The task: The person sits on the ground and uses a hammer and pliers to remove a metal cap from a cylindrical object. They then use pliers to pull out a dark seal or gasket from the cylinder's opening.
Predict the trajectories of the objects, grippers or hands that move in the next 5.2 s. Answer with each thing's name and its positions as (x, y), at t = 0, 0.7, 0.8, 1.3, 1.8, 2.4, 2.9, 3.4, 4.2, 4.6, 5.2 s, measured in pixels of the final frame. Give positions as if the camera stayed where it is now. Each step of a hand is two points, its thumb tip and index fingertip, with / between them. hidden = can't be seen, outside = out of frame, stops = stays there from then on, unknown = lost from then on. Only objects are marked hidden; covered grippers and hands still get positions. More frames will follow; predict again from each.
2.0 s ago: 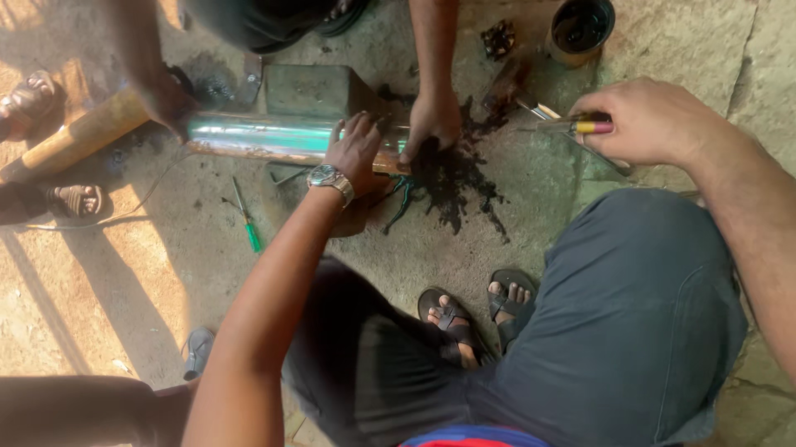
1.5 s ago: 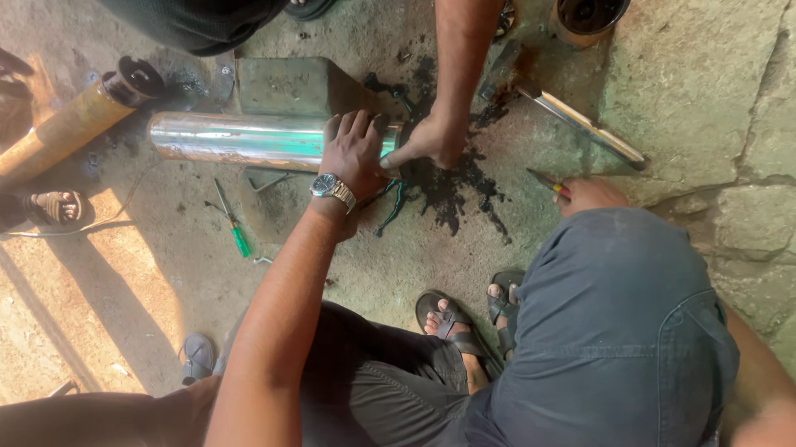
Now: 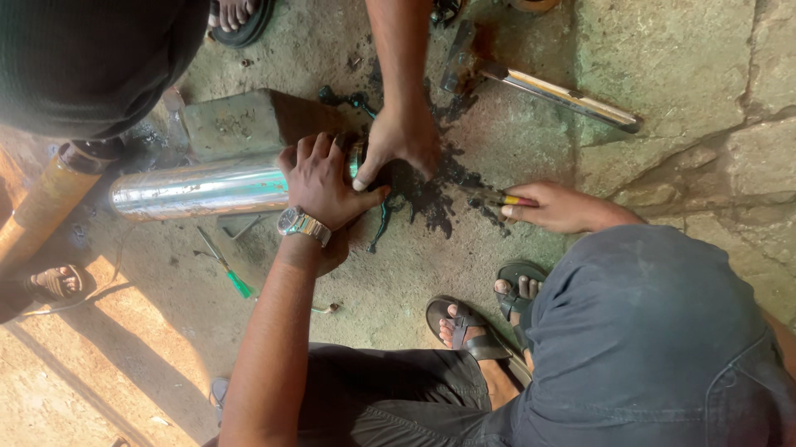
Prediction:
pliers with yellow and red handles: (507, 200) (429, 189) (428, 189) (426, 188) (427, 186) (428, 186) (424, 177) (422, 177) (432, 184) stops
chrome cylinder with black end cap: (243, 185) (258, 180) (259, 180) (261, 182) (260, 183) (264, 182) (261, 184) (253, 184) (253, 187) (260, 188) (264, 188)
right hand: (505, 214)/(508, 218) (432, 191)/(434, 207) (430, 190)/(433, 208) (432, 190)/(438, 208) (433, 191)/(441, 207) (430, 194)/(442, 209) (426, 182)/(443, 196) (422, 190)/(445, 201) (435, 195)/(452, 208) (436, 201)/(451, 204) (438, 203)/(448, 202)

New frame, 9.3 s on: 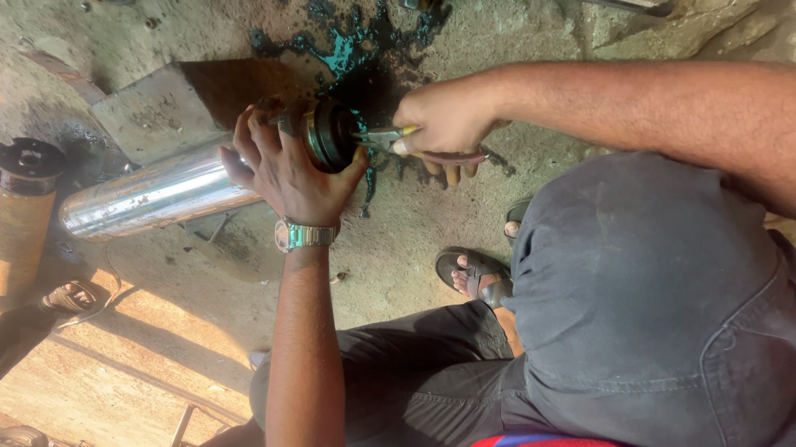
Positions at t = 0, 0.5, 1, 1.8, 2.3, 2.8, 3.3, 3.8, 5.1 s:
pliers with yellow and red handles: (402, 138) (403, 140) (399, 136) (409, 111) (405, 145) (402, 147) (396, 143) (403, 139) (395, 143)
right hand: (400, 146)/(428, 157) (398, 148)/(429, 153) (393, 146)/(428, 150) (414, 132)/(441, 135) (407, 156)/(430, 158) (407, 158)/(432, 159) (398, 156)/(437, 157) (400, 152)/(430, 154) (436, 151)/(444, 149)

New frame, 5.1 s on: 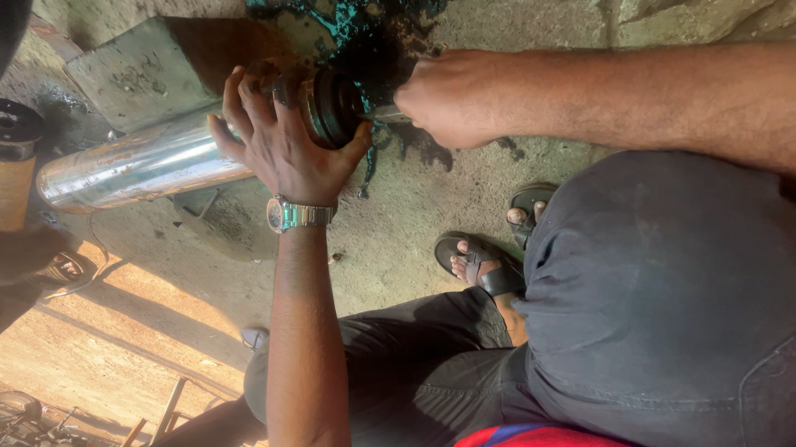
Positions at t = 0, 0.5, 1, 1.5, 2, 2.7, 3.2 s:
left hand: (366, 121)/(286, 65) (357, 122)/(291, 65) (360, 121)/(287, 67) (362, 116)/(286, 65) (363, 122)/(282, 59) (334, 151)/(252, 81) (327, 145)/(261, 89)
right hand: (443, 124)/(452, 123) (419, 137)/(425, 126) (425, 133)/(429, 121) (427, 133)/(432, 121) (423, 131)/(430, 120) (431, 131)/(426, 117) (427, 124)/(431, 112)

